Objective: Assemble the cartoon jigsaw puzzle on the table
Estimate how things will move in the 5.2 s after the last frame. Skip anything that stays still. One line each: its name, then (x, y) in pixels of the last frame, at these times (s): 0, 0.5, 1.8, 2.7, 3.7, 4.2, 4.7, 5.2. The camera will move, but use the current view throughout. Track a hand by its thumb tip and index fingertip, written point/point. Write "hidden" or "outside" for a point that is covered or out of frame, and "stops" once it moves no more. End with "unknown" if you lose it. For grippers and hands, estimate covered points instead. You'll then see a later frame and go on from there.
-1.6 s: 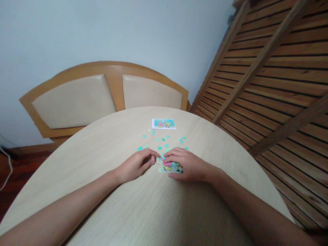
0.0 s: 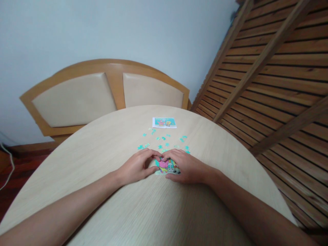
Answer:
left hand: (159, 168)/(161, 158) (158, 176)/(159, 171) (159, 178)/(160, 173) (159, 185)/(168, 174) stops
right hand: (167, 177)/(162, 163) (168, 178)/(163, 165) (187, 143)/(185, 141) (190, 143)/(188, 140) (170, 155)/(169, 141) (171, 154)/(170, 142) (172, 157)/(168, 143) (188, 142)/(184, 139)

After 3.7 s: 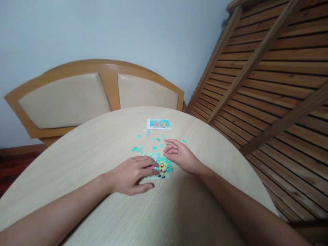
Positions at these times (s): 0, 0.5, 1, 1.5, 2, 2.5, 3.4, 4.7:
partly assembled cartoon puzzle: (157, 167) (157, 167) (157, 167) (157, 167) (157, 167) (156, 163) (155, 160) (154, 159)
pale green puzzle piece: (171, 147) (171, 147) (171, 147) (171, 147) (170, 148) (170, 151) (170, 156) (168, 163)
left hand: (153, 188)/(163, 176) (153, 188)/(162, 176) (153, 187)/(163, 176) (153, 187)/(163, 176) (153, 188)/(163, 175) (153, 180)/(162, 170) (153, 176)/(161, 167) (153, 177)/(160, 167)
right hand: (164, 156)/(164, 142) (165, 155)/(164, 143) (166, 158)/(163, 144) (182, 143)/(178, 140) (172, 150)/(170, 148) (173, 152)/(172, 151) (170, 156)/(169, 155) (168, 160)/(170, 161)

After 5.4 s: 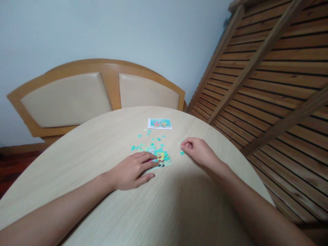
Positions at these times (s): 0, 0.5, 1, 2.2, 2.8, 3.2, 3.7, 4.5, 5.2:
partly assembled cartoon puzzle: (155, 159) (158, 168) (157, 166) (156, 161) (156, 161) (156, 161) (156, 161) (156, 161) (160, 169)
pale green puzzle piece: (179, 143) (177, 145) (175, 149) (173, 165) (173, 166) (174, 167) (174, 167) hidden hidden
teal puzzle piece: (182, 153) (182, 153) (182, 153) (182, 153) (182, 153) (182, 153) (182, 154) (177, 155) (163, 155)
left hand: (153, 176)/(161, 166) (153, 183)/(162, 177) (153, 181)/(162, 176) (154, 177)/(161, 169) (154, 177)/(161, 169) (153, 177)/(161, 169) (153, 177)/(161, 168) (153, 177)/(161, 169) (155, 162)/(158, 159)
right hand: (183, 147)/(181, 148) (181, 146)/(177, 146) (176, 151)/(176, 149) (177, 165)/(173, 165) (177, 165)/(173, 168) (185, 144)/(183, 145) (183, 154)/(181, 152) (178, 153)/(175, 154) (164, 156)/(164, 154)

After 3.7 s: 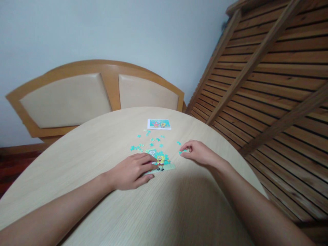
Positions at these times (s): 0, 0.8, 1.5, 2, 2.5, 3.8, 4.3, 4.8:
partly assembled cartoon puzzle: (155, 161) (155, 161) (159, 169) (158, 168) (165, 165) stops
teal puzzle piece: (181, 154) (176, 155) (162, 155) (149, 159) (148, 166) hidden hidden hidden
left hand: (153, 177)/(160, 168) (153, 177)/(161, 169) (154, 162)/(157, 159) (149, 161)/(151, 160) (147, 165)/(149, 167) (150, 169)/(147, 171) (150, 171)/(149, 171) (150, 171)/(151, 170)
right hand: (182, 154)/(180, 152) (177, 153)/(174, 154) (163, 156)/(163, 154) (156, 175)/(152, 163) (165, 173)/(161, 162) (164, 172)/(161, 162) (165, 172)/(161, 162) (161, 164)/(159, 154)

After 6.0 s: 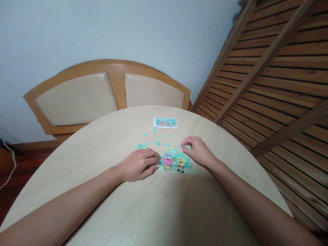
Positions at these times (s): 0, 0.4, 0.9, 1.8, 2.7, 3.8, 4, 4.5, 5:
partly assembled cartoon puzzle: (175, 162) (175, 162) (175, 162) (170, 162) (169, 162) (161, 158) stops
left hand: (157, 167)/(161, 166) (157, 167)/(161, 166) (156, 166)/(162, 165) (155, 155)/(158, 155) (157, 154)/(159, 153) (158, 171)/(161, 166) stops
right hand: (184, 148)/(182, 147) (183, 149)/(182, 148) (181, 149)/(180, 149) (165, 162)/(165, 157) (163, 157)/(161, 153) (177, 153)/(176, 153) (177, 157)/(176, 157) (176, 158)/(177, 158) (179, 159)/(176, 159)

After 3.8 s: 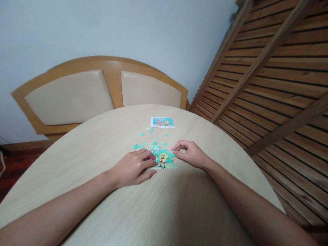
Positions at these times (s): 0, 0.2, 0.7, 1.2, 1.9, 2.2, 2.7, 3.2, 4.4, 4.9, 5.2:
partly assembled cartoon puzzle: (158, 159) (158, 158) (158, 158) (157, 158) (158, 158) (160, 159) (164, 163) (161, 159) (162, 160) stops
teal puzzle piece: (189, 148) (189, 148) (189, 148) (189, 148) (189, 148) (189, 149) (185, 147) (180, 151) (178, 154) hidden hidden
left hand: (155, 172)/(158, 167) (154, 172)/(158, 166) (154, 172)/(158, 167) (155, 171)/(158, 166) (155, 172)/(159, 166) (156, 174)/(161, 168) (157, 176)/(162, 172) (156, 173)/(161, 169) (156, 174)/(162, 169) stops
right hand: (173, 153)/(173, 153) (174, 157)/(173, 157) (173, 158)/(174, 158) (176, 158)/(173, 158) (190, 143)/(189, 144) (188, 149)/(189, 147) (185, 148)/(183, 147) (180, 149)/(177, 150) (177, 152)/(173, 145) (185, 145)/(183, 140) (182, 143)/(181, 142)

